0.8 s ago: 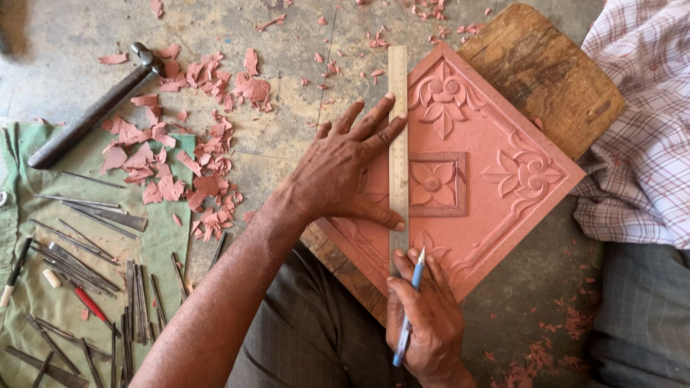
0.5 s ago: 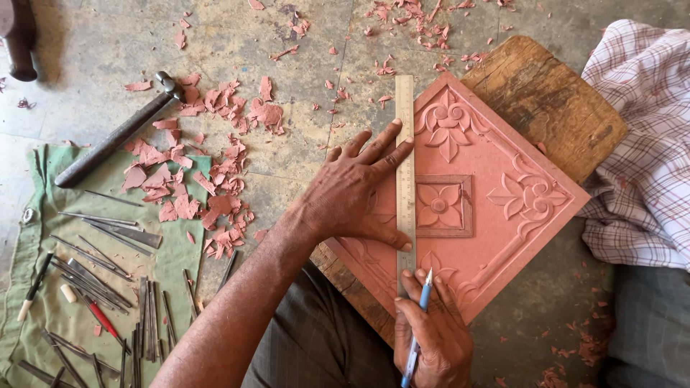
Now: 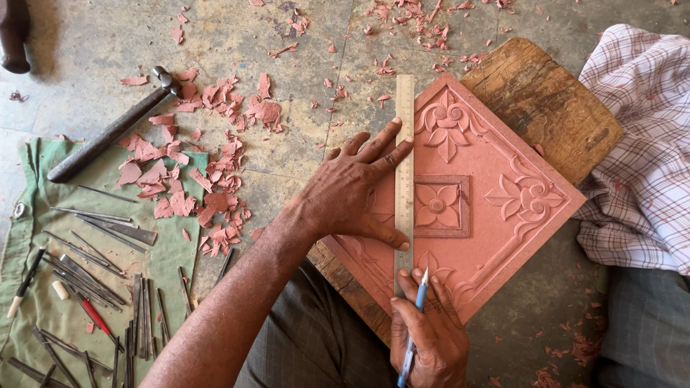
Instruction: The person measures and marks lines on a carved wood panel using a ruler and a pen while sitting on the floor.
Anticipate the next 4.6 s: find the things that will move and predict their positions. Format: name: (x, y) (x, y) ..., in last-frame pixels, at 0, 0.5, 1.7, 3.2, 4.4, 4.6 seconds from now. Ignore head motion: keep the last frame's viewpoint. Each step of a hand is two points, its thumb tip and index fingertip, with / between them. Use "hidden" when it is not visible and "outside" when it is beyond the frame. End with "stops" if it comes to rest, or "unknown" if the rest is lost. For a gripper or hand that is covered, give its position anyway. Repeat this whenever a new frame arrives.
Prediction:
metal ruler: (404, 196) (404, 195) (398, 191) (396, 185) (372, 200) (357, 199)
blue pen: (414, 328) (414, 327) (472, 199) (458, 244) (547, 365) (582, 386)
left hand: (399, 259)/(407, 143) (400, 256)/(408, 143) (397, 255)/(401, 142) (396, 253)/(402, 141) (395, 229)/(331, 164) (376, 221)/(337, 190)
right hand: (394, 301)/(396, 300) (394, 301)/(396, 299) (451, 188)/(440, 177) (440, 225)/(424, 213) (520, 364)/(522, 333) (550, 381)/(543, 337)

